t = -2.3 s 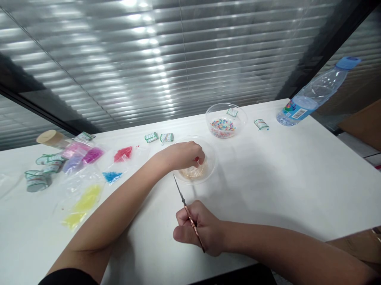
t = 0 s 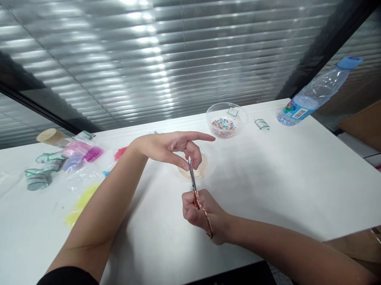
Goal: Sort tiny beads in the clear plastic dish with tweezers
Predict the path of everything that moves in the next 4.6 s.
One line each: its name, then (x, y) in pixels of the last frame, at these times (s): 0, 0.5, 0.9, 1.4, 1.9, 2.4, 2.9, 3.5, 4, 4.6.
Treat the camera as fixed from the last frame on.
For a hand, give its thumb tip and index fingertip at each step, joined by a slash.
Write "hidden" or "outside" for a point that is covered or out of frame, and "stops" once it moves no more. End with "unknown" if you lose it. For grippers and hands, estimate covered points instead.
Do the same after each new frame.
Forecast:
rose-gold scissors: (197, 196) (197, 194) (198, 193) (198, 193) (198, 193) (197, 192) (198, 191) (192, 198) (189, 203) (188, 203)
left hand: (192, 173)/(219, 141) (193, 173)/(219, 140) (193, 171)/(218, 140) (193, 171)/(219, 139) (194, 173)/(220, 139) (193, 172)/(219, 140) (194, 171)/(217, 148) (200, 151)/(208, 140) (200, 145)/(205, 132) (200, 151)/(205, 135)
right hand: (182, 218)/(198, 215) (180, 208)/(198, 214) (183, 204)/(198, 212) (184, 211)/(199, 212) (182, 205)/(199, 213) (183, 205)/(199, 213) (185, 202)/(201, 212) (179, 210)/(197, 217) (169, 229)/(197, 223) (168, 231)/(197, 223)

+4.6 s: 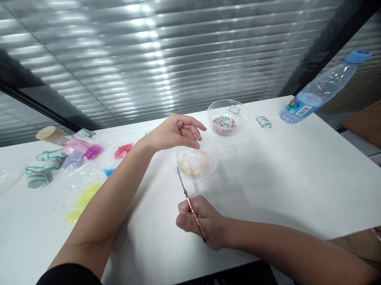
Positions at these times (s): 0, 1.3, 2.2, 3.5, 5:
rose-gold scissors: (189, 202) (189, 202) (189, 202) (188, 202) (200, 188)
clear plastic dish of pale beads: (196, 160) (196, 147) (195, 155) stops
left hand: (200, 148)/(206, 133) (189, 144)/(188, 150) (183, 145)/(185, 149) (193, 150)/(192, 153) (196, 152)/(192, 154)
right hand: (169, 230)/(198, 222) (164, 233)/(197, 221) (164, 232)/(196, 223) (165, 233)/(196, 223) (184, 195)/(199, 205)

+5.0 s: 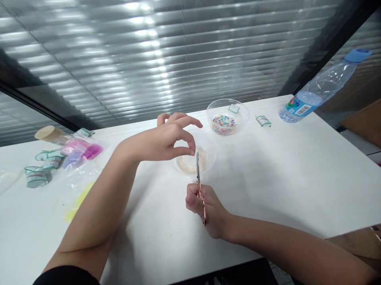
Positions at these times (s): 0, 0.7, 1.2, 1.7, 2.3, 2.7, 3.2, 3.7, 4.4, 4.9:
left hand: (196, 151)/(191, 153) (197, 154)/(192, 158) (194, 153)/(200, 147) (191, 158)/(199, 162) (191, 158)/(199, 161) (192, 157)/(200, 162) (193, 159)/(203, 163) (193, 158)/(202, 163) (191, 153)/(194, 158) (189, 148)/(191, 152)
right hand: (183, 194)/(198, 204) (178, 195)/(198, 205) (175, 194)/(198, 204) (173, 198)/(197, 206) (174, 196)/(197, 206) (174, 201)/(198, 209) (174, 202)/(199, 210) (175, 198)/(197, 207) (176, 195)/(199, 207) (182, 185)/(201, 203)

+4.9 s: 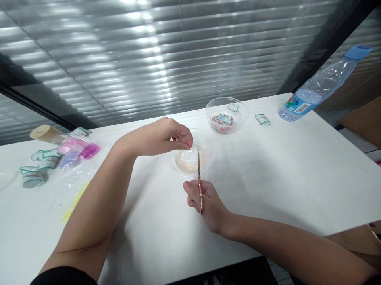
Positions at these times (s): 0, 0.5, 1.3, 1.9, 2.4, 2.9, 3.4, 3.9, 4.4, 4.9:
rose-gold scissors: (200, 181) (199, 182) (194, 193) (190, 197) (191, 196) (192, 196) (196, 191) stops
left hand: (188, 146)/(190, 151) (188, 143)/(190, 146) (193, 150)/(198, 154) (194, 156)/(198, 160) (193, 154)/(194, 159) (192, 150)/(195, 155) (191, 147)/(200, 147) (189, 157)/(196, 156) (189, 164)/(197, 166) (189, 167)/(196, 169)
right hand: (180, 184)/(200, 202) (179, 188)/(200, 203) (171, 208)/(196, 214) (167, 218)/(195, 219) (168, 217)/(193, 219) (169, 214)/(193, 218) (179, 204)/(196, 210) (179, 203)/(197, 208) (172, 206)/(199, 206) (174, 201)/(200, 206)

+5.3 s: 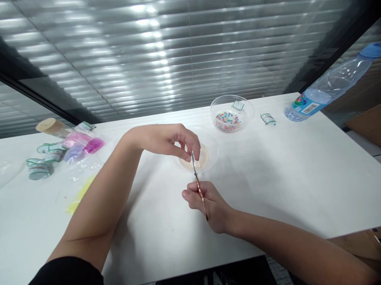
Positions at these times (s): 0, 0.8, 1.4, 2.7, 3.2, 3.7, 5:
rose-gold scissors: (198, 184) (197, 186) (187, 214) (188, 213) (196, 193) (198, 190) (199, 186)
left hand: (193, 164)/(201, 163) (198, 146)/(199, 148) (200, 148)/(199, 148) (199, 155)/(200, 157) (189, 150)/(190, 149) (194, 161)/(197, 160) (196, 164)/(199, 164)
right hand: (179, 195)/(203, 201) (177, 198)/(201, 205) (167, 241)/(195, 232) (167, 243)/(196, 227) (171, 218)/(197, 212) (178, 210)/(198, 207) (181, 194)/(200, 204)

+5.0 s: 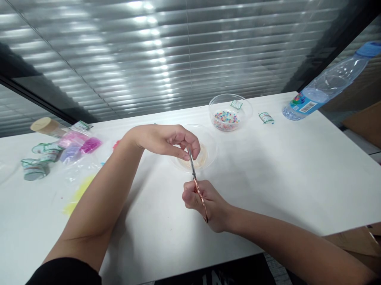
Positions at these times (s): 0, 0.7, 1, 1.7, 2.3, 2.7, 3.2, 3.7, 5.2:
rose-gold scissors: (197, 185) (198, 184) (195, 185) (190, 198) (189, 196) (189, 195) (190, 195) (190, 194) (193, 193)
left hand: (194, 163)/(197, 163) (200, 159)/(197, 161) (201, 141)/(202, 138) (201, 139)/(202, 137) (201, 140)/(201, 137) (202, 140)/(201, 144) (196, 147)/(201, 153) (197, 147)/(197, 153) (192, 140)/(200, 139)
right hand: (179, 193)/(198, 203) (181, 188)/(200, 202) (176, 193)/(199, 203) (168, 219)/(196, 219) (167, 217)/(196, 218) (168, 216)/(195, 218) (168, 217)/(195, 215) (167, 219)/(195, 216) (170, 212)/(198, 212)

